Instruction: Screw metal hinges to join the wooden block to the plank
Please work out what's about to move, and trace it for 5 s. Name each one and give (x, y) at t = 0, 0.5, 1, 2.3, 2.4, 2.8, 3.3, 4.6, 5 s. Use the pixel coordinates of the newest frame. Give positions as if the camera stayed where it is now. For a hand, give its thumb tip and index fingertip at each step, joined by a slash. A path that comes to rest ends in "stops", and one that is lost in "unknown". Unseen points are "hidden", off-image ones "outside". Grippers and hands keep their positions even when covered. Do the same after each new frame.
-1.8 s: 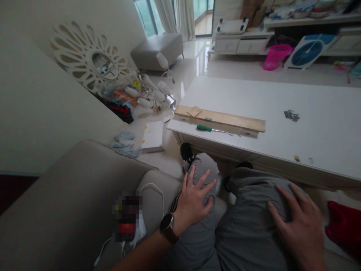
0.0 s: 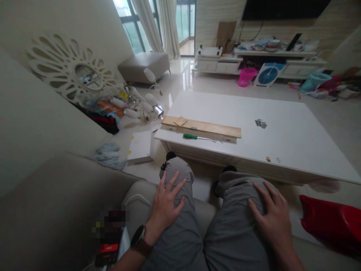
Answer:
smartphone: (111, 238) (111, 238) (111, 238) (111, 238) (111, 238) (112, 232) (112, 233) (104, 244) (106, 243)
left hand: (179, 196)/(185, 180) (107, 220)/(108, 212) (111, 225)/(109, 214) (113, 227)/(111, 218) (114, 226)/(111, 217) (119, 221)/(104, 215) (124, 224)/(103, 217) (127, 230)/(108, 221) (129, 230)/(109, 222)
right hand: (250, 198)/(254, 185) (250, 198)/(255, 184) (250, 198)/(254, 183) (251, 198)/(254, 183) (251, 198)/(254, 183) (251, 198)/(255, 184) (251, 198)/(255, 183) (256, 196)/(260, 182) (257, 197)/(262, 183)

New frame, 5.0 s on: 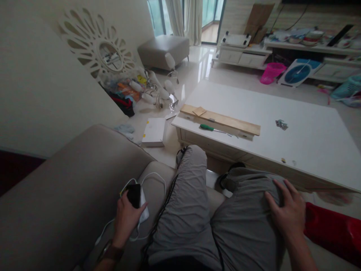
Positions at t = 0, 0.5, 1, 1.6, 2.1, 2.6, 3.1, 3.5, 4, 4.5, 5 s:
smartphone: (133, 202) (133, 217) (129, 216) (133, 204) (133, 204) (133, 204) (133, 204) hidden hidden hidden hidden
white power bank with cable: (143, 211) (140, 220) (147, 219) (148, 211) (143, 204) (145, 204) (160, 178) hidden hidden hidden hidden
left hand: (144, 199)/(128, 190) (138, 217)/(130, 195) (126, 210)/(119, 205) (151, 217)/(146, 199) (143, 202)/(141, 193) (145, 197)/(141, 191) (256, 171)/(253, 174) (218, 127)/(218, 128) (200, 119)/(200, 120) (203, 121)/(203, 120) (206, 129)/(209, 132)
right hand: (267, 191)/(273, 180) (266, 191)/(272, 180) (266, 192)/(273, 181) (265, 192)/(271, 181) (265, 192)/(272, 181) (268, 195)/(275, 183) (257, 155)/(256, 151) (238, 129)/(237, 131) (231, 131)/(230, 132) (235, 133)/(232, 133) (228, 137)/(226, 140)

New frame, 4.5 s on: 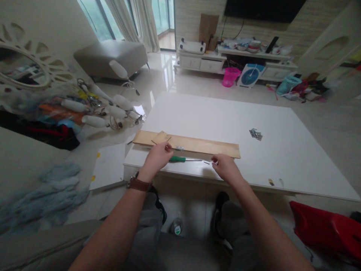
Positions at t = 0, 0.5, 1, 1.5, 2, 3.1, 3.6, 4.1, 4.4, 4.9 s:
green-handled screwdriver: (186, 160) (184, 157) (185, 162) (206, 174) (244, 145) (233, 143) (231, 144) (231, 144) (228, 142) (228, 143)
small dark screw: hidden (202, 164) (203, 163) (205, 163) (207, 162) (204, 153) (202, 153) (201, 152) stops
left hand: (171, 152)/(170, 149) (177, 160)/(182, 161) (179, 162)/(181, 163) (213, 167)/(210, 171) (205, 163)/(206, 165) (201, 155)/(201, 155) (202, 155)/(203, 155) (202, 152)/(204, 150) (200, 151)/(203, 147) (199, 153)/(202, 146)
right hand: (214, 161)/(210, 160) (206, 163)/(205, 167) (204, 167)/(201, 164) (211, 170)/(211, 169) (236, 143)/(235, 146) (235, 136)/(236, 138) (234, 137)/(234, 140) (233, 137)/(232, 141) (230, 138)/(231, 141) (229, 138)/(230, 141)

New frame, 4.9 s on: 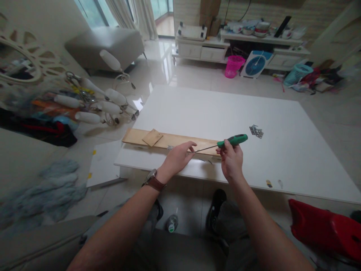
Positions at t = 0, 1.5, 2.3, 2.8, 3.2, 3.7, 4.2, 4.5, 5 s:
green-handled screwdriver: (223, 144) (201, 130) (194, 127) (198, 130) (196, 130) (196, 131) (194, 131) (193, 132) (187, 133)
small dark screw: (192, 153) (163, 146) hidden hidden hidden (169, 147) stops
left hand: (193, 154)/(196, 147) (160, 150)/(162, 148) (166, 154)/(165, 158) (170, 149)/(169, 151) (169, 149)/(168, 151) (170, 146)/(169, 151) (171, 147)/(169, 153) (171, 148)/(169, 153) (170, 151)/(167, 152)
right hand: (224, 139)/(226, 142) (204, 124)/(209, 129) (196, 120)/(200, 123) (200, 125)/(203, 127) (199, 124)/(202, 127) (198, 126)/(201, 128) (195, 127)/(199, 128) (193, 127)/(197, 128) (184, 132)/(189, 131)

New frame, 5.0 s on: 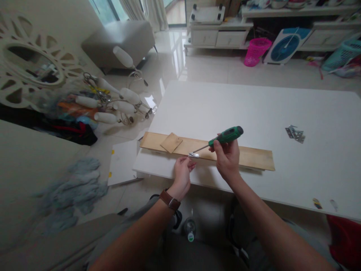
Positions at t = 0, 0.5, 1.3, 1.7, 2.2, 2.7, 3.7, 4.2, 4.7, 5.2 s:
green-handled screwdriver: (217, 141) (208, 141) (192, 141) (192, 138) (193, 140) (194, 139) (195, 142) (194, 141) (190, 139) (193, 140)
left hand: (190, 157)/(187, 158) (186, 153)/(185, 149) (195, 150)/(192, 145) (195, 148)/(192, 139) (193, 147)/(192, 142) (192, 148)/(192, 142) (192, 148)/(192, 142) (188, 150)/(193, 142) (190, 146)/(188, 139) (188, 148)/(190, 136)
right hand: (214, 141)/(217, 139) (201, 143)/(205, 138) (187, 146)/(190, 141) (194, 145)/(191, 131) (192, 146)/(193, 136) (191, 145)/(192, 138) (191, 148)/(191, 142) (191, 147)/(193, 138) (193, 148)/(190, 138) (191, 146)/(194, 138)

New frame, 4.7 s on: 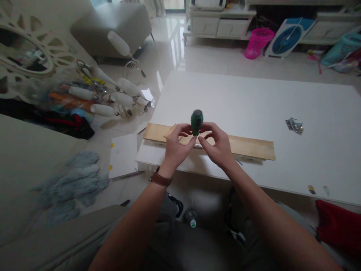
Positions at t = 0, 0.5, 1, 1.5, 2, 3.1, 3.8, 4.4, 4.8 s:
left hand: (195, 136)/(193, 128) (193, 138)/(196, 125) (203, 135)/(197, 129) (200, 135)/(197, 123) (196, 132)/(196, 121) (200, 133)/(196, 120) (199, 132)/(196, 120) (200, 133)/(197, 119) (202, 134)/(198, 115)

